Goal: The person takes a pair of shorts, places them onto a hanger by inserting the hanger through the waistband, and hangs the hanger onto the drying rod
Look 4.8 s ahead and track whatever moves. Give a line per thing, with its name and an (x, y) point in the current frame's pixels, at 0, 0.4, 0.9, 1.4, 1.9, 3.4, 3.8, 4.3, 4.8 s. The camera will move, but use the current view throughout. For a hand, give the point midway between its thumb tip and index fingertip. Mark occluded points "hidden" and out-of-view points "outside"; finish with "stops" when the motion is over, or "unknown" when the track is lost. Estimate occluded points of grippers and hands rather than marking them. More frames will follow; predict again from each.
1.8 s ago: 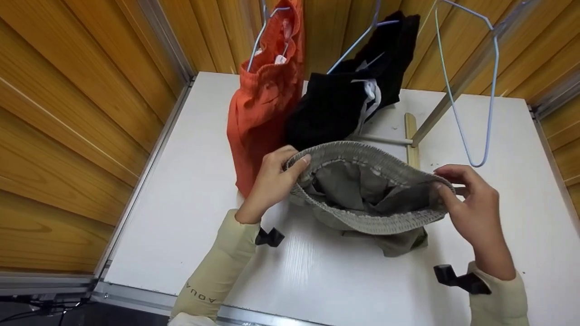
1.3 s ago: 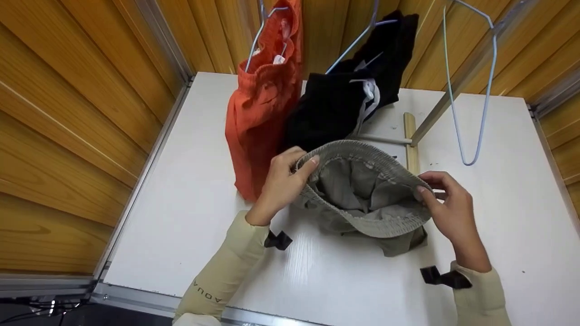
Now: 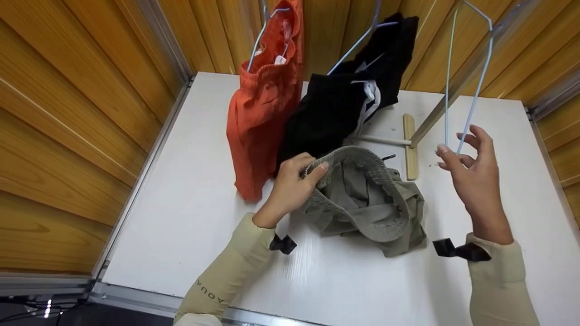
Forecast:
light blue wire hanger: (469, 71) (471, 72) (472, 74) (483, 63) (482, 64) (484, 78) (484, 90) (494, 99) (488, 103)
left hand: (329, 174) (329, 174) (327, 175) (327, 174) (327, 174) (325, 172) (326, 169) (325, 165) (323, 164)
right hand: (460, 139) (461, 126) (466, 121) (471, 118) (476, 124) (499, 149) (512, 163) (528, 180) (532, 187)

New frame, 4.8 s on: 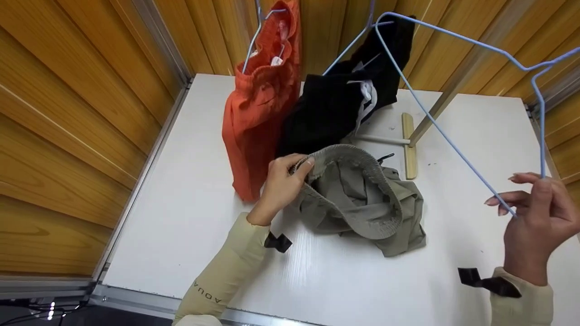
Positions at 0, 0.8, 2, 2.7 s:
light blue wire hanger: (485, 101) (462, 123) (438, 172) (407, 178)
right hand: (530, 186) (541, 189) (540, 197) (507, 198)

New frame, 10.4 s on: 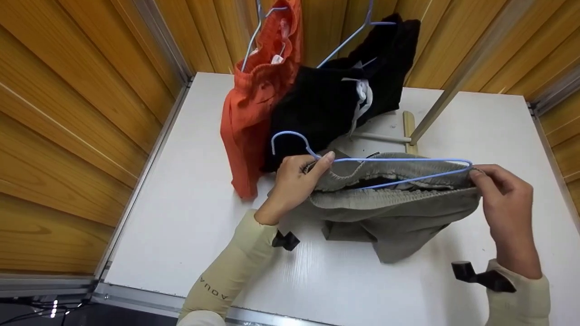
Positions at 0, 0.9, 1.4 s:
light blue wire hanger: (333, 168) (340, 176) (342, 178)
left hand: (328, 172) (336, 182) (337, 183)
right hand: (476, 173) (476, 166) (463, 166)

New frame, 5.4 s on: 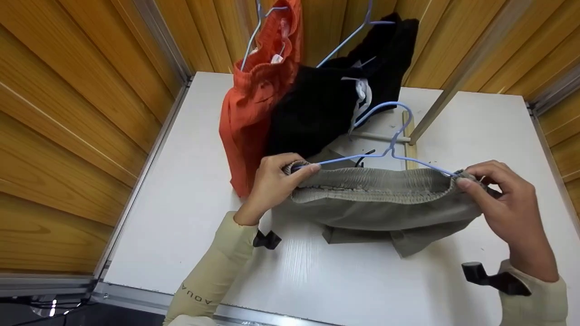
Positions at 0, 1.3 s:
right hand: (467, 182) (459, 218)

